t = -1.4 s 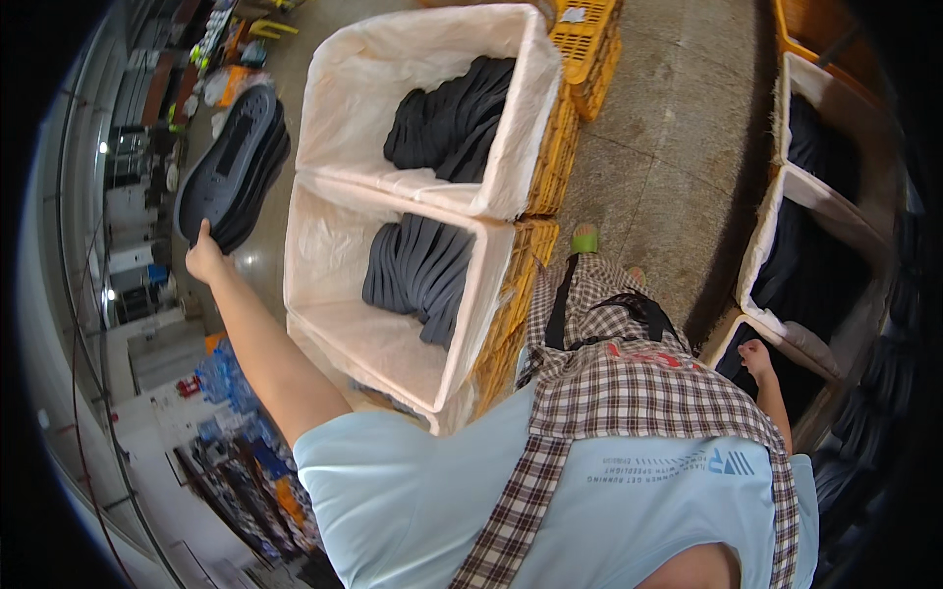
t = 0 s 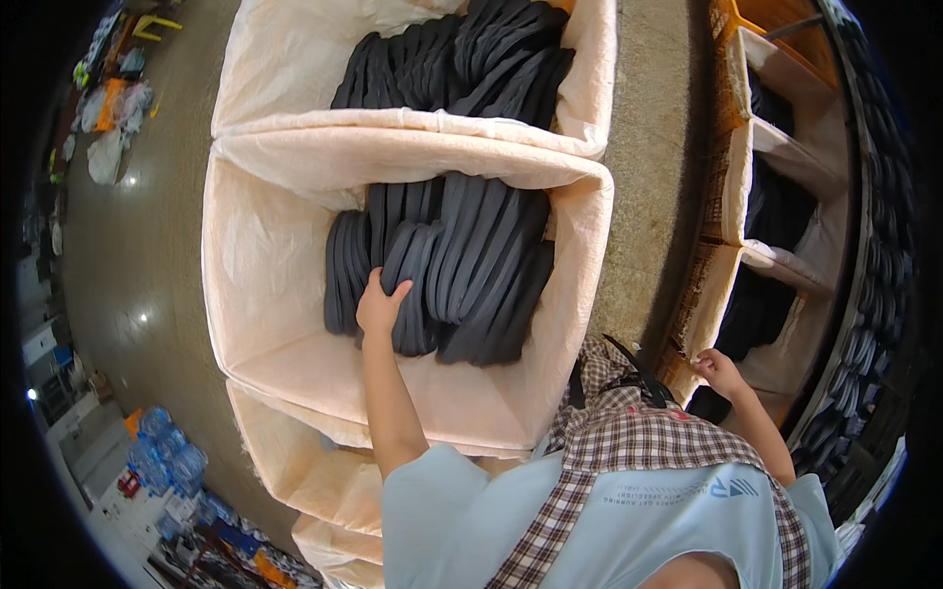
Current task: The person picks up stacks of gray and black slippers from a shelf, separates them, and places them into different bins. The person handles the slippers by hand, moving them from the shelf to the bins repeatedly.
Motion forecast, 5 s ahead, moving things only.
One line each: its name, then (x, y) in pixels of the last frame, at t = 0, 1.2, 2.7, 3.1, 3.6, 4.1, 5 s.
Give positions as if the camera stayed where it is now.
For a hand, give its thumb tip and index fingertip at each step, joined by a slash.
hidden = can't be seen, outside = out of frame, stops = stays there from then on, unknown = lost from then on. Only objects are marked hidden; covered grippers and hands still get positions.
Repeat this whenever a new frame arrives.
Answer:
stack of gray slipper soles: (410, 287) hidden hidden (459, 389) stops
stack of gray slipper soles: hidden (829, 491) (849, 470) (849, 382) (818, 368) (827, 379) (787, 418)
left hand: (409, 281)/(373, 266) (765, 343)/(790, 312) (793, 438)/(821, 414) (843, 357)/(838, 342) (811, 351)/(810, 347) (825, 360)/(822, 346) (781, 384)/(786, 358)
right hand: (696, 369)/(699, 359) (813, 500)/(811, 500) (801, 536)/(809, 510) (769, 486)/(825, 447) (811, 432)/(822, 393) (815, 450)/(829, 395) (803, 453)/(800, 414)

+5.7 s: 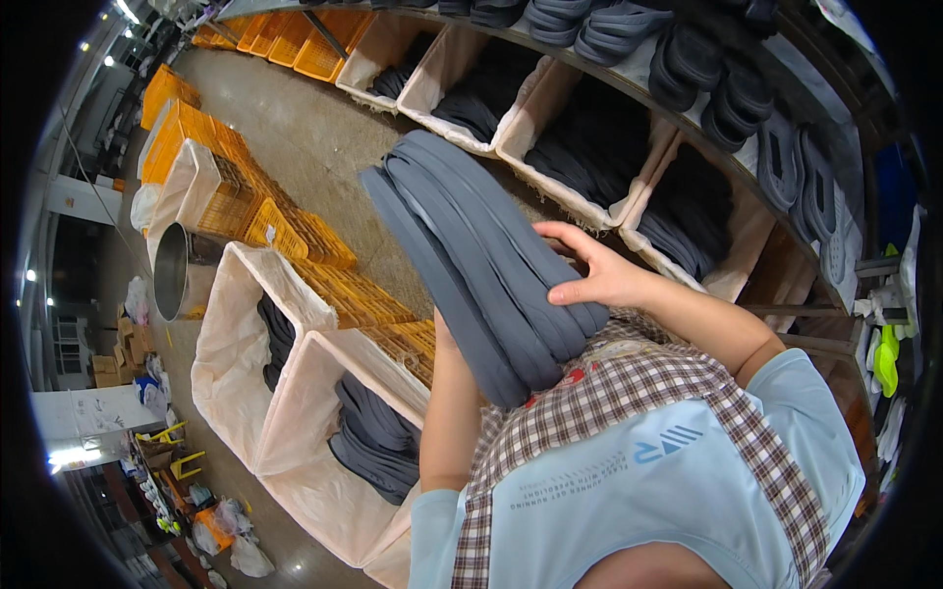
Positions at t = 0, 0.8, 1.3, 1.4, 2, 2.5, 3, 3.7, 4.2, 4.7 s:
stack of gray slipper soles: (479, 265) (508, 252) (485, 234) (481, 238) (417, 277) (407, 272) (397, 256) (197, 287) (180, 286) (196, 283)
single gray slipper sole: (816, 180) (816, 180) (812, 194) (818, 196) (463, 184) hidden hidden hidden hidden hidden
left hand: (452, 264)/(486, 244) (488, 250)/(509, 236) (466, 218)/(490, 202) (460, 218)/(485, 201) (429, 261)/(454, 239) (377, 279)/(364, 279) (330, 300)/(336, 269) (210, 325)/(214, 334) (175, 312)/(161, 312) (191, 306)/(183, 297)
right hand: (551, 297)/(530, 229) (638, 221)/(633, 186) (827, 214)/(827, 218) (836, 216)/(837, 217) (519, 246)/(522, 206) (399, 239)/(403, 247) (381, 250)/(395, 267) (323, 144)/(329, 149) (327, 173)/(333, 175) (336, 179)/(339, 178)

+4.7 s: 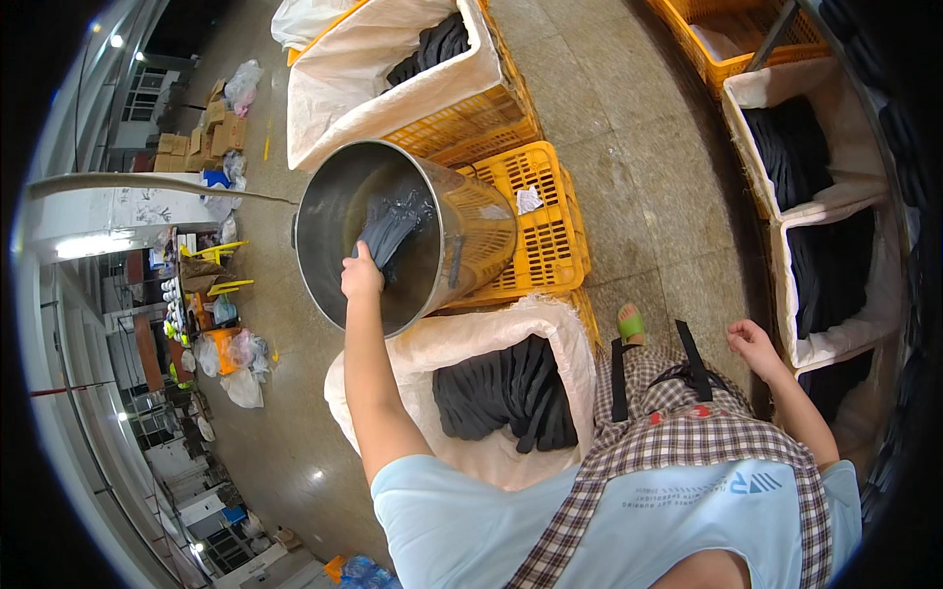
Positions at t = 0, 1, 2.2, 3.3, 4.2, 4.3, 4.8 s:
stack of gray slipper soles: (390, 233) (445, 551) outside (465, 558) (509, 533) (510, 535) (615, 579)
left hand: (371, 272)/(357, 244) (299, 364)/(273, 339) (479, 573)/(459, 579) (484, 557)/(465, 563) (523, 511)/(496, 504) (517, 510)/(497, 502) (525, 493)/(503, 497)
right hand: (730, 339)/(730, 334) (753, 376)/(754, 366) (700, 478)/(699, 474) (497, 470)/(479, 464) (580, 551)/(570, 550) (601, 550)/(590, 549) (674, 538)/(669, 534)

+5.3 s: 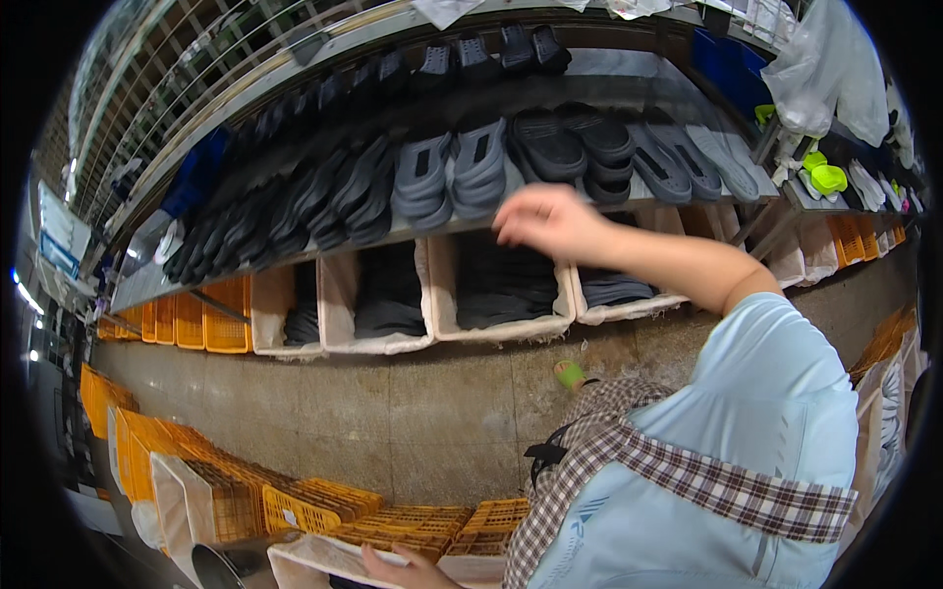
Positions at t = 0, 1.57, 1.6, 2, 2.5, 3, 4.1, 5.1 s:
stack of black slipper soles: (550, 49) hidden hidden hidden (346, 418) (350, 459) (384, 418) (401, 415)
left hand: (398, 546)/(368, 550) (513, 363)/(500, 352) (505, 351)/(495, 342) (518, 313)/(516, 300) (341, 418)/(341, 395) (356, 440)/(365, 408) (392, 417)/(383, 390) (394, 419)/(406, 393)
right hand: (514, 230)/(505, 228) (650, 51)/(637, 56) (650, 52)/(636, 60) (622, 86)/(587, 102) (459, 405)/(418, 357) (431, 413)/(405, 407) (427, 375)/(387, 363) (467, 398)/(428, 370)

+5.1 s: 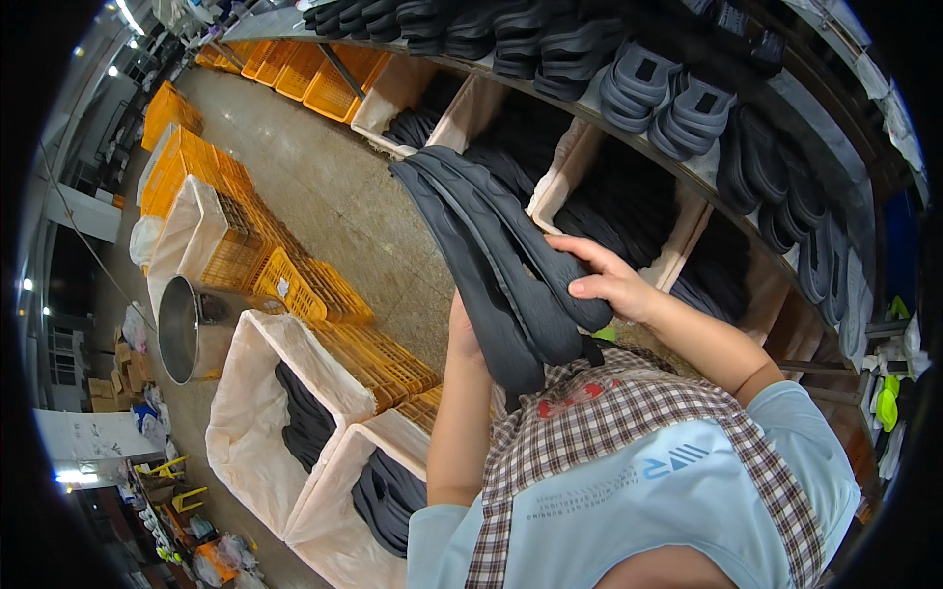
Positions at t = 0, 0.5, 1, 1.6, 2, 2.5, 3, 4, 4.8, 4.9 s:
stack of black slipper soles: (501, 265) (527, 275) (670, 183) (821, 173) (817, 169) stops
stack of black slipper soles: hidden hidden (784, 62) (784, 62) hidden hidden hidden hidden (767, 56) (755, 43)
left hand: (481, 265)/(507, 248) (515, 268)/(543, 250) (653, 159)/(664, 158) (806, 147)/(804, 160) (796, 141)/(792, 146) (782, 127)/(771, 110) (638, 134)/(612, 119) (621, 222)/(604, 208) (670, 196)/(661, 167) (676, 186)/(663, 144)
right hand: (570, 289)/(542, 241) (581, 287)/(550, 261) (825, 214)/(824, 198) (834, 159)/(820, 161) (838, 164)/(822, 164) (816, 137)/(810, 135) (801, 118)/(795, 119) (790, 98)/(782, 102) (833, 84)/(817, 85) (829, 79)/(810, 79)

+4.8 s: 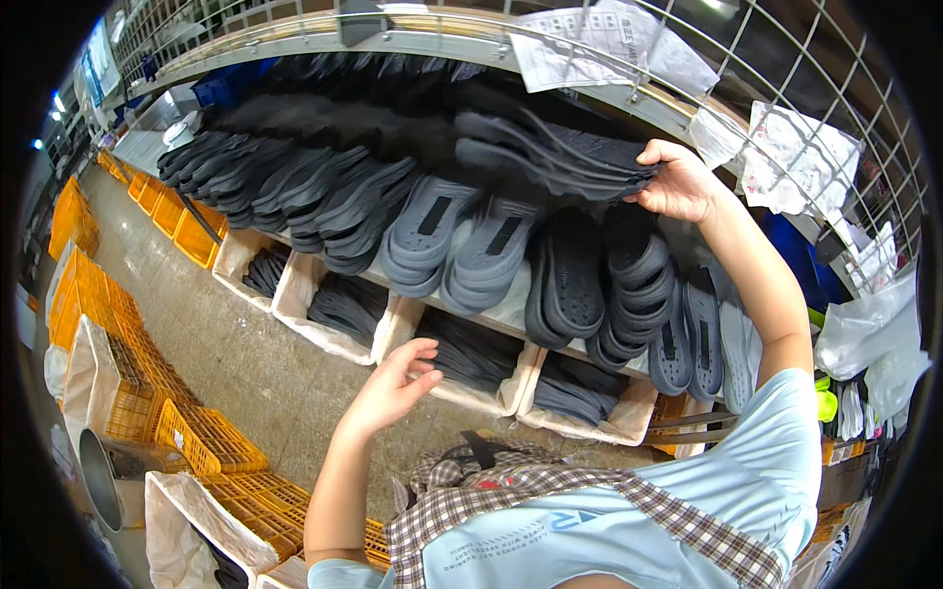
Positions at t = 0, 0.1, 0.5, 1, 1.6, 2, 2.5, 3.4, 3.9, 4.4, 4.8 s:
stack of black slipper soles: (637, 258) (637, 258) (637, 258) (637, 258) (637, 258) (637, 258) (637, 258) (637, 258) (637, 258) (625, 245) (621, 242)
stack of black slipper soles: (553, 155) (520, 159) (337, 349) (305, 417) (306, 400) (299, 401) (343, 421) (368, 429) (462, 277) (527, 249) (506, 256)
left hand: (438, 378)/(431, 342) (433, 376)/(421, 328) (290, 361)/(314, 336) (270, 429)/(301, 407) (302, 433)/(298, 410) (307, 447)/(299, 416) (304, 451)/(309, 424) (343, 431)/(359, 411) (460, 254)/(486, 256) (543, 206)/(555, 235) (530, 195)/(554, 241)
right hand: (643, 156)/(620, 167) (621, 172)/(594, 183) (402, 462)/(374, 375) (311, 430)/(305, 408) (325, 471)/(326, 419) (349, 467)/(329, 420) (374, 449)/(355, 426) (409, 452)/(386, 427) (672, 218)/(690, 208) (646, 230)/(613, 260) (644, 232)/(597, 258)

